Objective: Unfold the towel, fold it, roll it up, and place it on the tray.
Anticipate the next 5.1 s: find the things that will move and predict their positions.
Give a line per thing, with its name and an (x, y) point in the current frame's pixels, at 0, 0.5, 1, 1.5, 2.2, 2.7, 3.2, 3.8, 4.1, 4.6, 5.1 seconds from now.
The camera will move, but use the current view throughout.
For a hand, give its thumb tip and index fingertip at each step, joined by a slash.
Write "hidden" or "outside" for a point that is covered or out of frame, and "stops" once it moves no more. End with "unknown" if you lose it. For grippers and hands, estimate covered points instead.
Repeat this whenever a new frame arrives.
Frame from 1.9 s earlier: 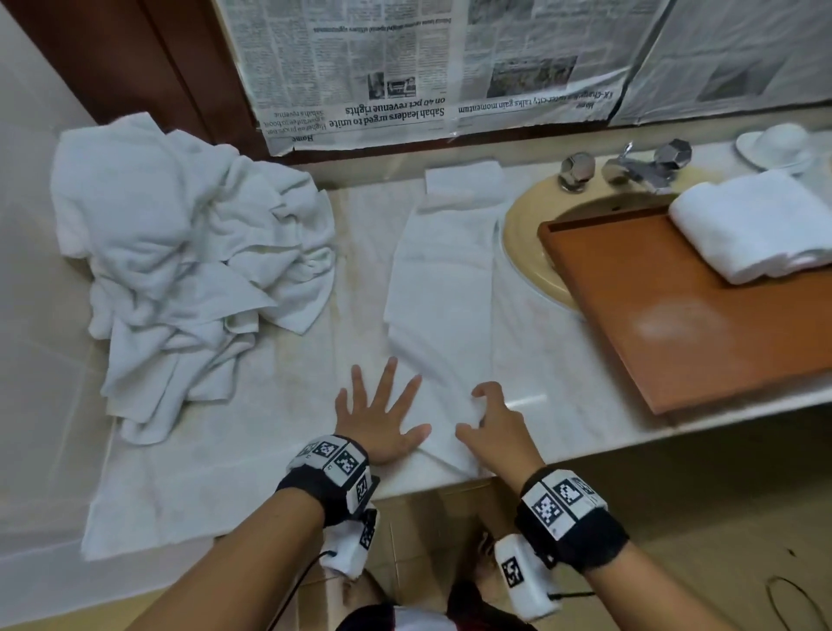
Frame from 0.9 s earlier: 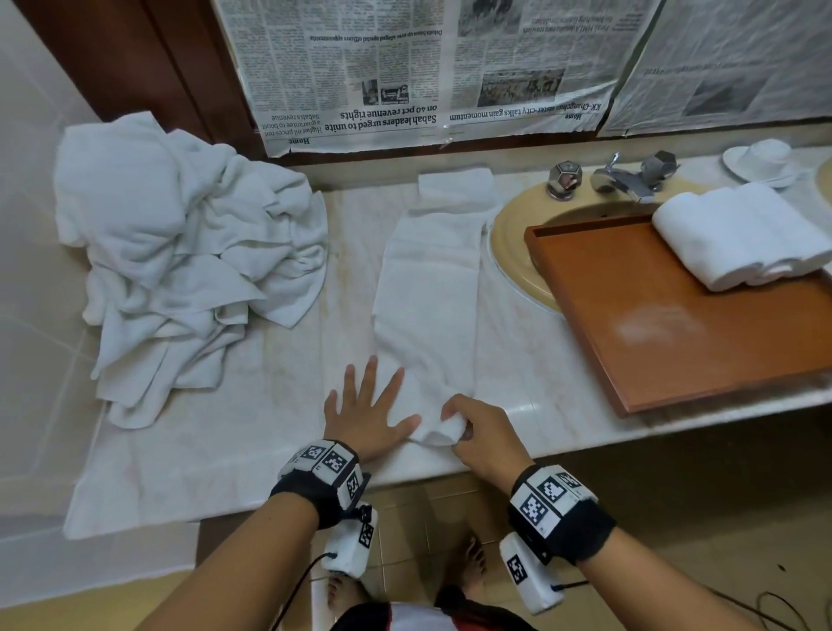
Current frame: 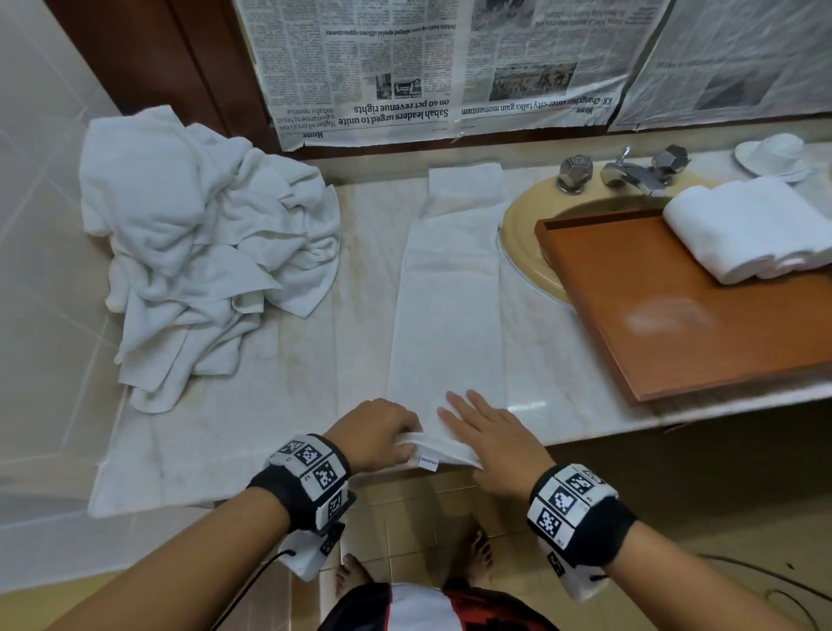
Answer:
white hand towel: (450, 315) (451, 329) (431, 310) (420, 287) (419, 289) stops
left hand: (414, 443)/(420, 435) (430, 387)/(432, 343) (406, 372)/(394, 329) (400, 341)/(387, 301) (439, 374)/(433, 340) (409, 378)/(387, 344) (407, 381)/(387, 350) (400, 415)/(395, 411) (379, 399)/(379, 391) (378, 400)/(382, 398) (379, 427)/(381, 415)
right hand: (468, 466)/(438, 402) (475, 385)/(488, 340) (444, 350)/(445, 307) (427, 395)/(424, 351) (454, 394)/(455, 350) (453, 386)/(455, 358) (481, 406)/(459, 391) (473, 393)/(472, 390) (476, 389)/(475, 391) (476, 394)/(466, 392) (475, 426)/(468, 408)

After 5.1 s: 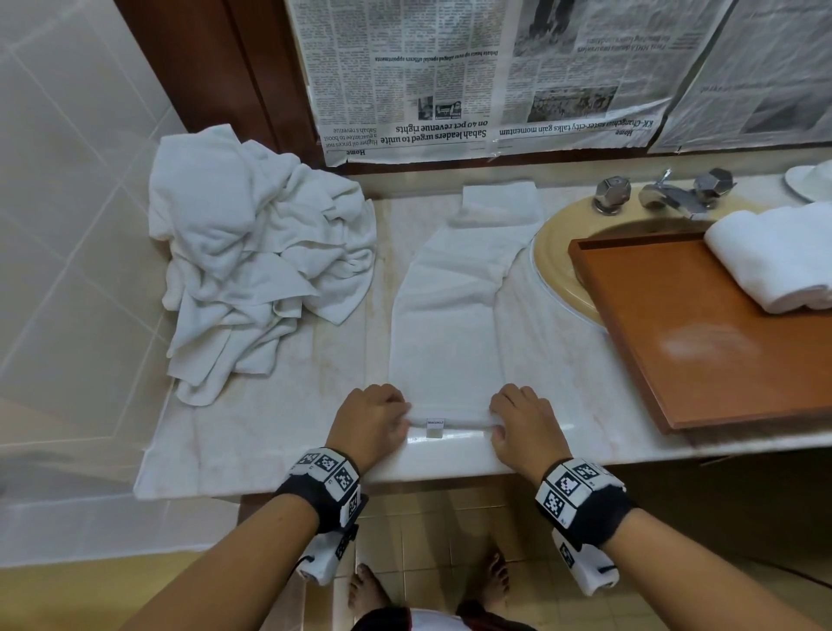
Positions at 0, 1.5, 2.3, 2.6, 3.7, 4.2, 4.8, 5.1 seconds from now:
white hand towel: (449, 307) (462, 313) (467, 308) (469, 306) (486, 321) stops
left hand: (405, 435)/(407, 423) (420, 422)/(417, 412) (427, 406)/(424, 402) (422, 419)/(421, 404) (449, 438)/(452, 416) (468, 384)/(468, 390) (473, 432)/(471, 389) (461, 427)/(468, 391)
right hand: (499, 442)/(494, 423) (492, 428)/(487, 414) (481, 437)/(482, 422) (488, 439)/(487, 420) (500, 454)/(501, 419) (511, 412)/(511, 399) (494, 423)/(505, 399) (509, 430)/(506, 395)

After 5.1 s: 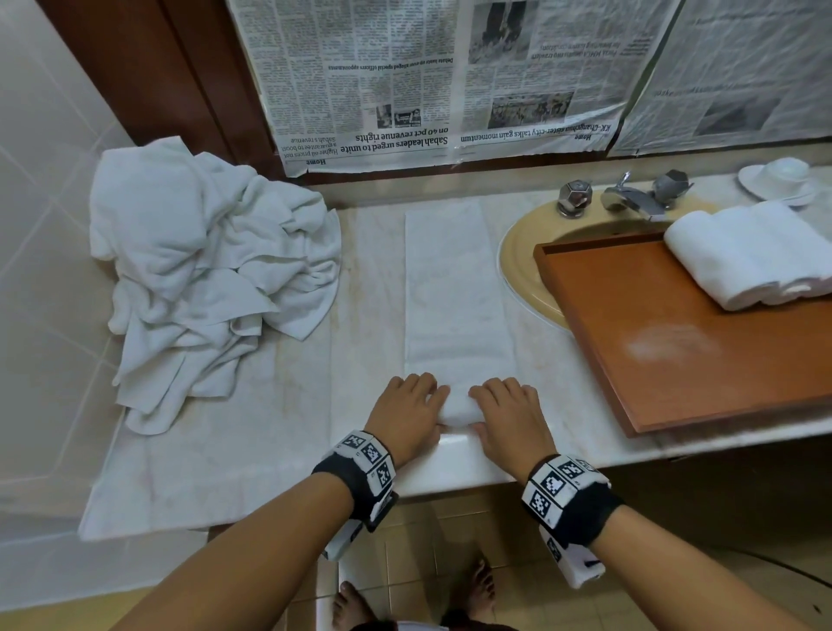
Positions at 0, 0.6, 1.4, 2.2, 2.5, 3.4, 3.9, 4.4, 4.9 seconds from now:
white hand towel: (456, 332) (447, 334) (437, 345) (423, 345) (426, 346) (421, 360) (417, 385) (417, 381) (418, 401)
left hand: (430, 441)/(437, 403) (444, 383)/(446, 368) (425, 418)/(428, 387) (424, 437)/(426, 395) (415, 436)/(417, 390) (411, 425)/(411, 395) (402, 413)/(402, 392) (405, 423)/(403, 407) (399, 425)/(403, 390)
right hand: (478, 441)/(474, 406) (481, 397)/(472, 382) (449, 404)/(449, 383) (435, 393)/(440, 390) (442, 418)/(439, 378) (425, 421)/(436, 385) (433, 420)/(432, 400) (427, 418)/(438, 404) (430, 432)/(438, 396)

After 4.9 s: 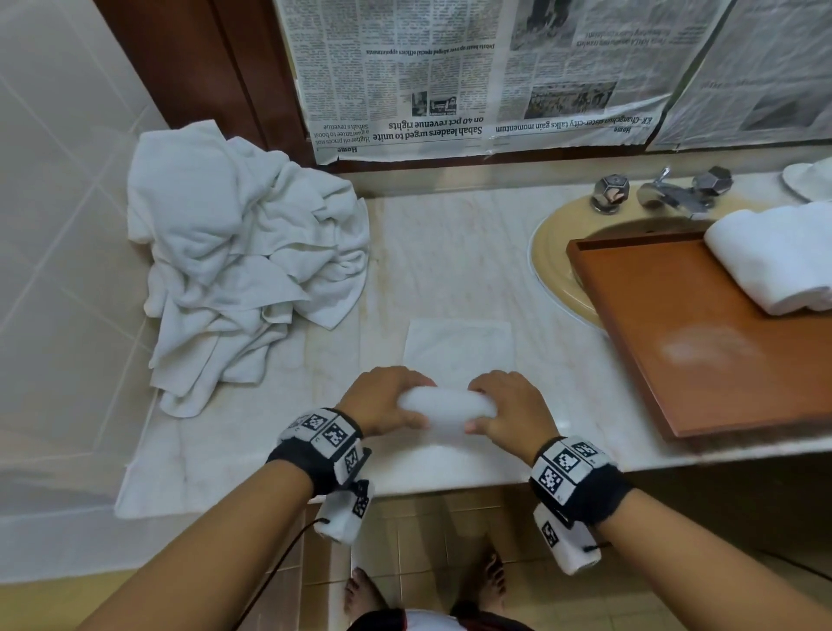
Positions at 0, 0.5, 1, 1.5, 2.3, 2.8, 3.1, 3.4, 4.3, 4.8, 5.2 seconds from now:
white hand towel: (450, 396) (450, 398) (448, 399) (449, 402) (444, 386) (438, 402) (434, 408) (483, 395) (692, 263) (709, 259) (706, 256)
left hand: (431, 418)/(435, 383) (435, 396)/(440, 395) (443, 431)/(441, 378) (444, 371)/(436, 370) (426, 339)/(436, 355) (426, 346)/(439, 365) (421, 355)/(432, 371) (437, 348)/(440, 366) (610, 292)/(581, 280) (601, 298)/(577, 287) (601, 303)/(580, 294)
right hand: (461, 427)/(469, 390) (472, 411)/(464, 396) (459, 445)/(469, 395) (458, 386)/(459, 374) (447, 418)/(460, 364) (434, 432)/(464, 396) (428, 444)/(458, 396) (471, 410)/(512, 378) (699, 263)/(734, 233) (715, 287)/(720, 242) (712, 286)/(717, 240)

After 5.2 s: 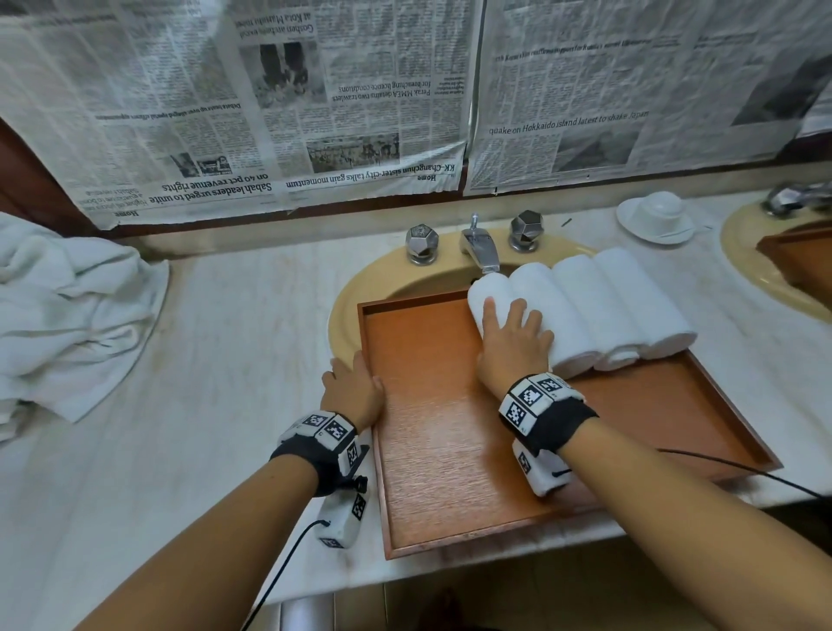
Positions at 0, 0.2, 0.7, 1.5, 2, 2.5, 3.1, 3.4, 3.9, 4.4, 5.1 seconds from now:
white hand towel: (498, 312) (498, 316) (501, 336) (505, 341) (506, 328) (503, 340) stops
left hand: (372, 374)/(362, 363) (371, 374)/(360, 362) (370, 375)/(358, 361) (373, 379)/(365, 365) (378, 374)/(367, 360) (276, 424)/(280, 412) outside outside outside outside unknown
right hand: (490, 349)/(494, 298) (477, 334)/(500, 298) (682, 393)/(705, 392) (516, 374)/(534, 312) (500, 389)/(481, 336) (292, 400)/(305, 360) (113, 430)/(166, 362) (113, 433)/(166, 362) (117, 434)/(166, 361) outside unknown

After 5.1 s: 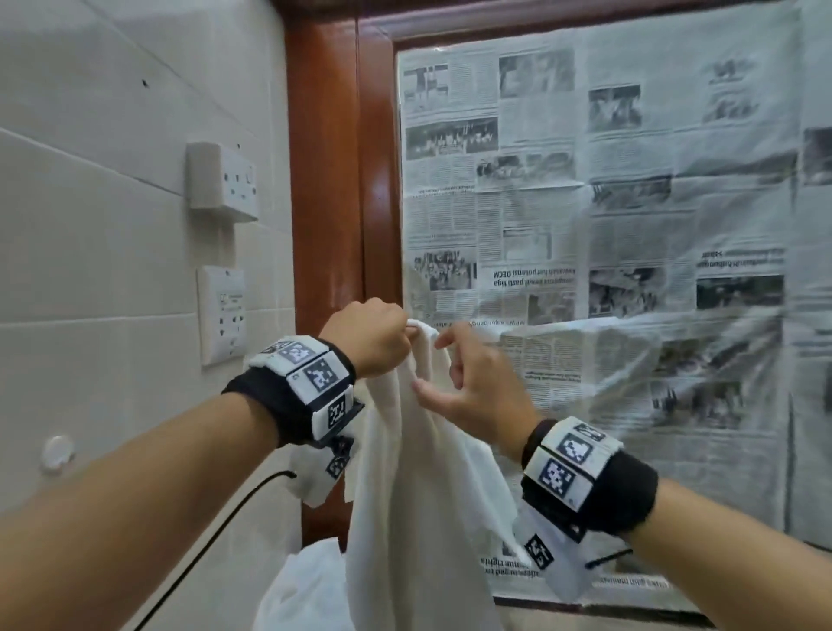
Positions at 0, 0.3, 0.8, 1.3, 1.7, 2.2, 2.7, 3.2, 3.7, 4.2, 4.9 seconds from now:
white hand towel: (419, 488) (465, 497) (547, 511) (562, 528) (524, 568) outside outside outside outside outside outside
left hand: (409, 321)/(394, 340) (442, 337)/(447, 355) (545, 405)/(519, 362) (495, 445)/(508, 447) (466, 440)/(474, 448) (426, 466)/(437, 475) (375, 530)/(368, 521) (571, 551)/(543, 497) outside outside outside
right hand: (412, 382)/(436, 349) (458, 409)/(468, 367) (531, 366)/(530, 388) (584, 400)/(587, 415) (583, 466)/(598, 477) (560, 564)/(575, 546) outside outside outside outside outside

